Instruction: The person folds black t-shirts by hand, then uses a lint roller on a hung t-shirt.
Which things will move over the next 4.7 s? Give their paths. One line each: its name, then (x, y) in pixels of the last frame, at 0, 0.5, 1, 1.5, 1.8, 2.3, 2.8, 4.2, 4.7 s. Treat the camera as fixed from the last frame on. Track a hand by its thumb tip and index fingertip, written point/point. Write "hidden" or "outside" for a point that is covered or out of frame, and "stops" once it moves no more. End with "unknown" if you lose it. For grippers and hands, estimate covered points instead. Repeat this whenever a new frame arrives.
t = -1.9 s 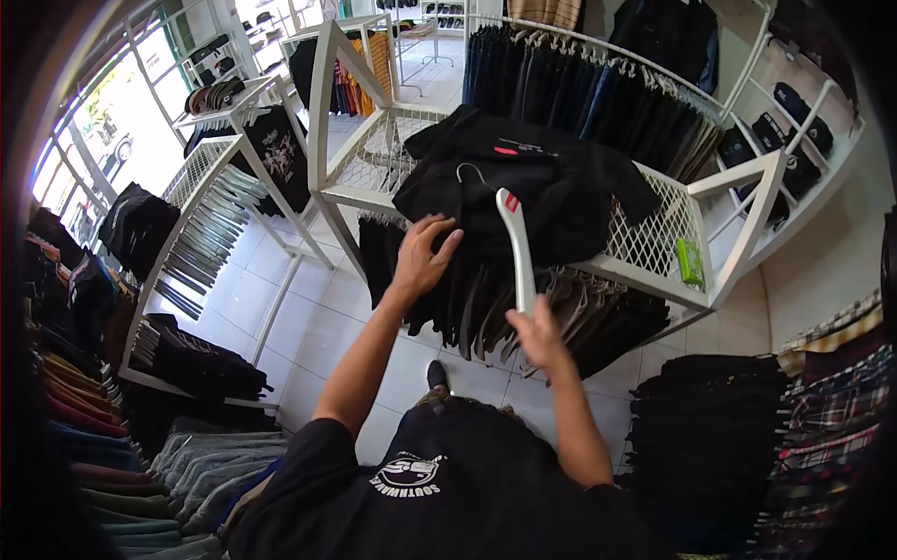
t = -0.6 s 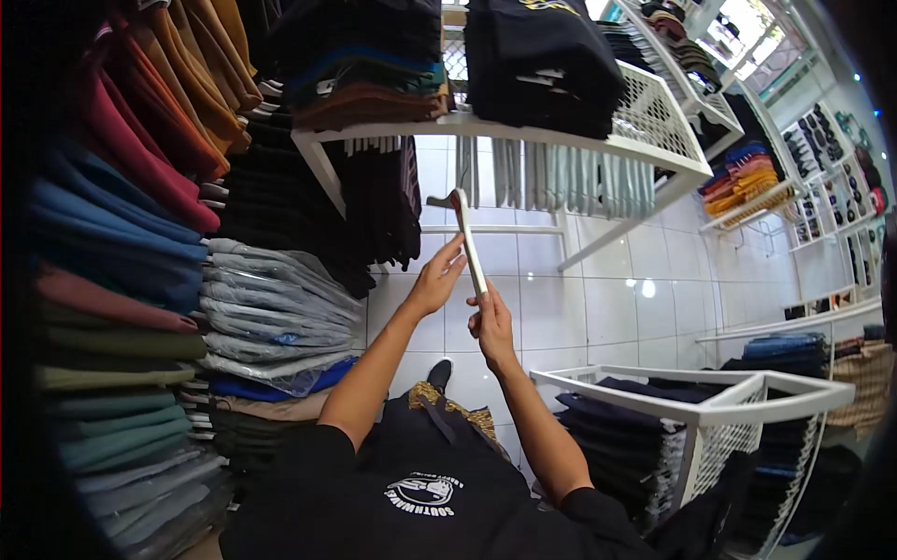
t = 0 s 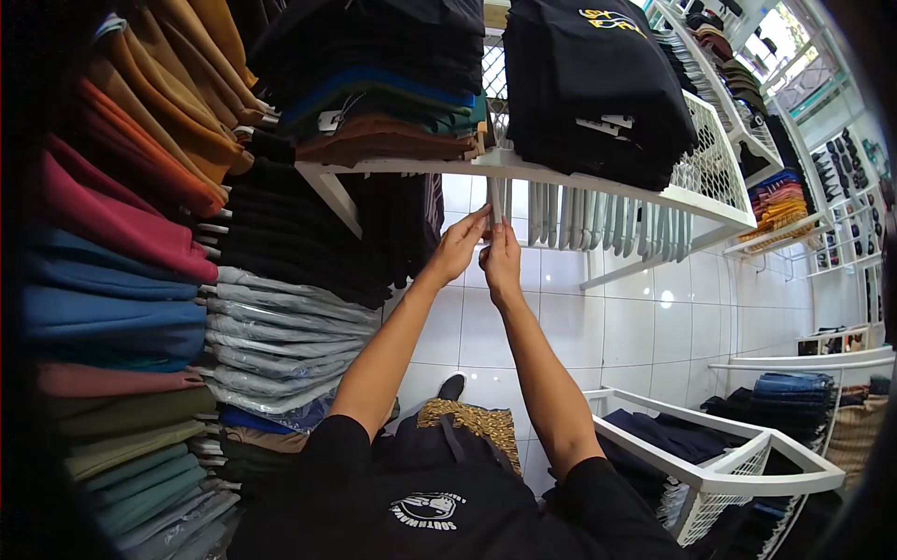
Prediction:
white clothes hanger: (498, 203) (512, 204) (513, 214) (513, 214) hidden hidden hidden hidden hidden
left hand: (484, 221)/(489, 207) (498, 220)/(503, 207) (533, 297)/(536, 285) (643, 435)/(644, 421) (655, 537)/(659, 525) outside outside/(680, 557) outside (738, 524)/(741, 512)
right hand: (499, 223)/(494, 212) (506, 227)/(505, 220) (558, 317)/(570, 298) (664, 495)/(672, 485) outside outside outside outside outside

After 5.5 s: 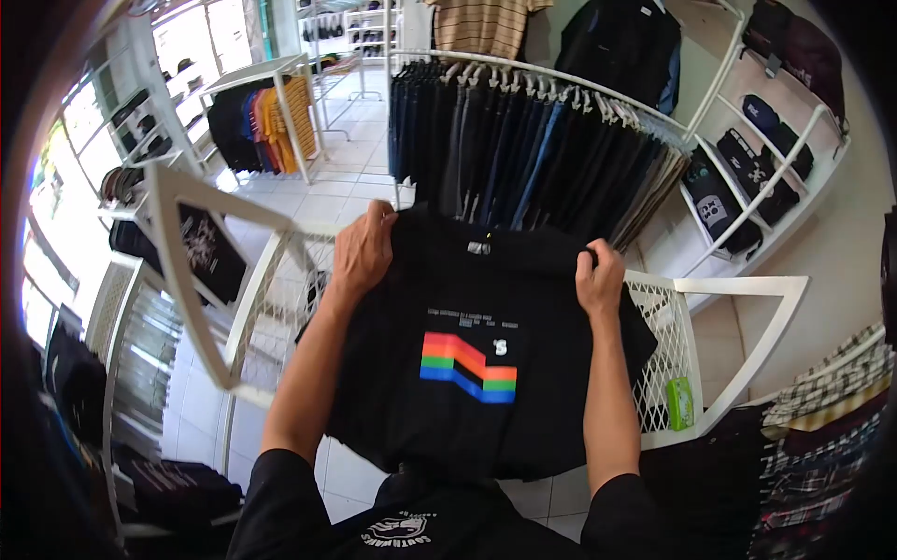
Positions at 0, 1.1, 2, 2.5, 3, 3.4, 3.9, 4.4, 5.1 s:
black t-shirt with rainbow print: (474, 353) outside outside outside outside outside outside (366, 543) (434, 520)
right hand: (584, 251)/(588, 248) (327, 558)/(319, 540) outside/(316, 527) outside/(289, 556) outside outside/(342, 534) outside/(345, 544) (556, 547)/(574, 525) (723, 439)/(713, 417)

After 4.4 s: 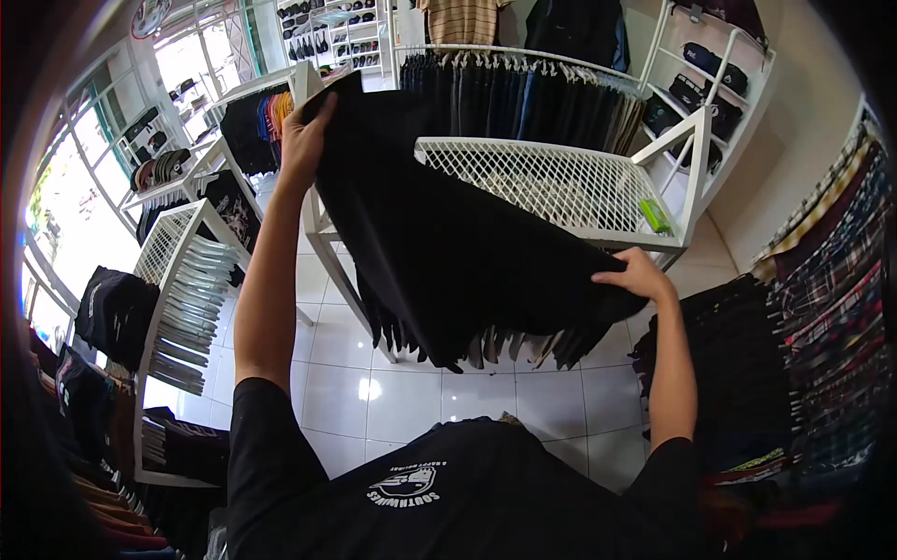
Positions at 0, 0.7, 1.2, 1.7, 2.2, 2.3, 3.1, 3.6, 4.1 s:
black t-shirt with rainbow print: (455, 245) (499, 216) (486, 142) (483, 209) (490, 193) (486, 197) (457, 215) (456, 205) (472, 203)
left hand: (332, 96)/(339, 96) (311, 101)/(309, 101) (366, 10)/(353, 14) (401, 116)/(395, 123) (376, 95)/(376, 100) (369, 107)/(369, 115) (344, 165)/(349, 156) (364, 147)/(357, 147) (357, 133)/(351, 133)
right hand: (595, 279)/(603, 271) (666, 170)/(656, 168) (649, 97)/(646, 101) (581, 145)/(589, 152) (599, 146)/(604, 144) (605, 154)/(609, 152) (449, 154)/(451, 150) (444, 151)/(451, 150) (569, 179)/(575, 172)

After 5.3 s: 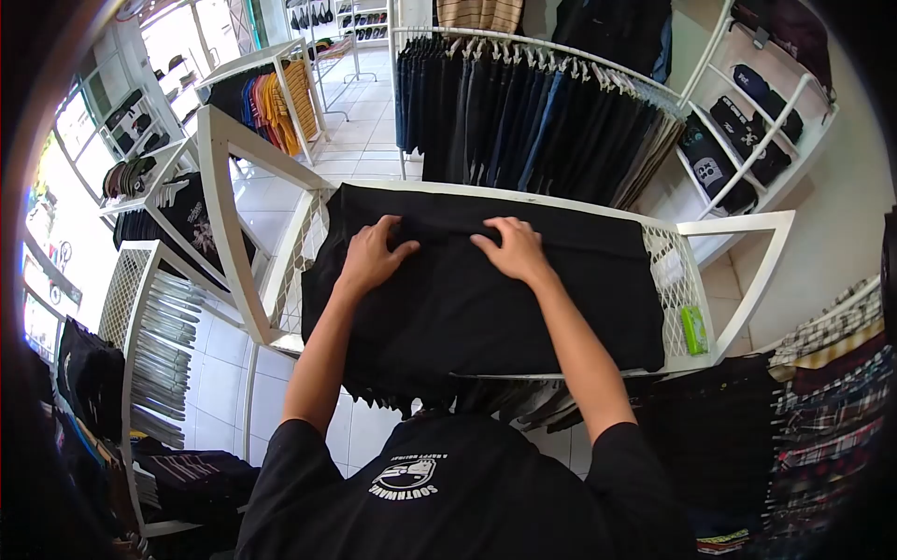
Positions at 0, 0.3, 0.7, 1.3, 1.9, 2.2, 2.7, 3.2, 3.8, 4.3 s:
black t-shirt with rainbow print: (476, 287) (463, 288) (447, 282) (462, 283) (477, 301) (499, 342) (511, 308) (517, 327) stops
left hand: (411, 243)/(396, 220) (384, 272)/(376, 235) (356, 238)/(348, 216) (359, 303)/(354, 274) (394, 416)/(389, 399) (358, 433)/(367, 411) (382, 429)/(390, 414) (387, 428)/(381, 412) (374, 425)/(380, 408) (363, 416)/(373, 398)
right hand: (474, 242)/(489, 222) (420, 241)/(425, 231) (441, 226)/(450, 212) (455, 301)/(460, 273) (534, 394)/(540, 370) (638, 360)/(651, 354) (645, 357)/(655, 361) (686, 358)/(690, 349) (658, 358)/(660, 355) (607, 382)/(624, 365)

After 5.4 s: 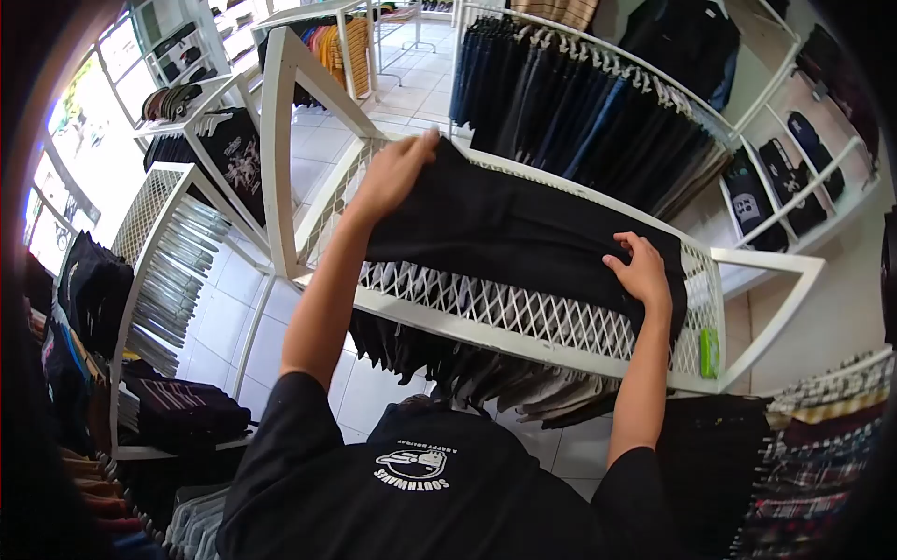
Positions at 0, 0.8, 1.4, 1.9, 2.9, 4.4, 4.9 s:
black t-shirt with rainbow print: (519, 231) (536, 232) (567, 250) (572, 248) (577, 245) (563, 251) (568, 240)
left hand: (431, 133)/(426, 147) (409, 219)/(405, 204) (551, 286)/(552, 264) (624, 278)/(630, 265) (643, 268)/(646, 246) (662, 332)/(670, 309) (664, 273)/(658, 266)
right hand: (608, 259)/(619, 239) (602, 312)/(622, 292) (640, 334)/(645, 330) (632, 322)/(645, 324) (702, 240)/(709, 234) (676, 244)/(678, 242) (680, 203)/(673, 199)

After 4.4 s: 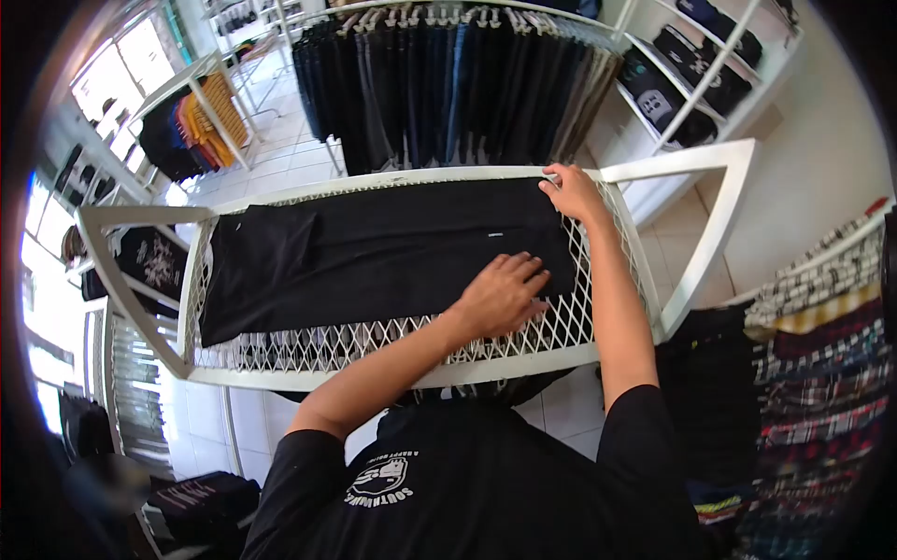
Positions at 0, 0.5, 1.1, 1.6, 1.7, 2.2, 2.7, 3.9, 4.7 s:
black t-shirt with rainbow print: (392, 255) (367, 254) (259, 272) (256, 281) (244, 285) (219, 256) (234, 293) (267, 390) (182, 456)
left hand: (541, 306)/(545, 273) (488, 249)/(480, 242) (197, 316)/(199, 322) (212, 319)/(197, 330) (210, 322)/(198, 333) (156, 292)/(137, 285) (240, 383)/(219, 372) (235, 442)/(231, 417) (164, 470)/(161, 457)
right hand: (542, 186)/(547, 181) (519, 139)/(510, 138) (226, 190)/(237, 183) (226, 226)/(235, 211) (213, 220)/(222, 210) (184, 139)/(192, 119) (329, 229)/(313, 218) (254, 315)/(254, 289) (180, 433)/(177, 413)

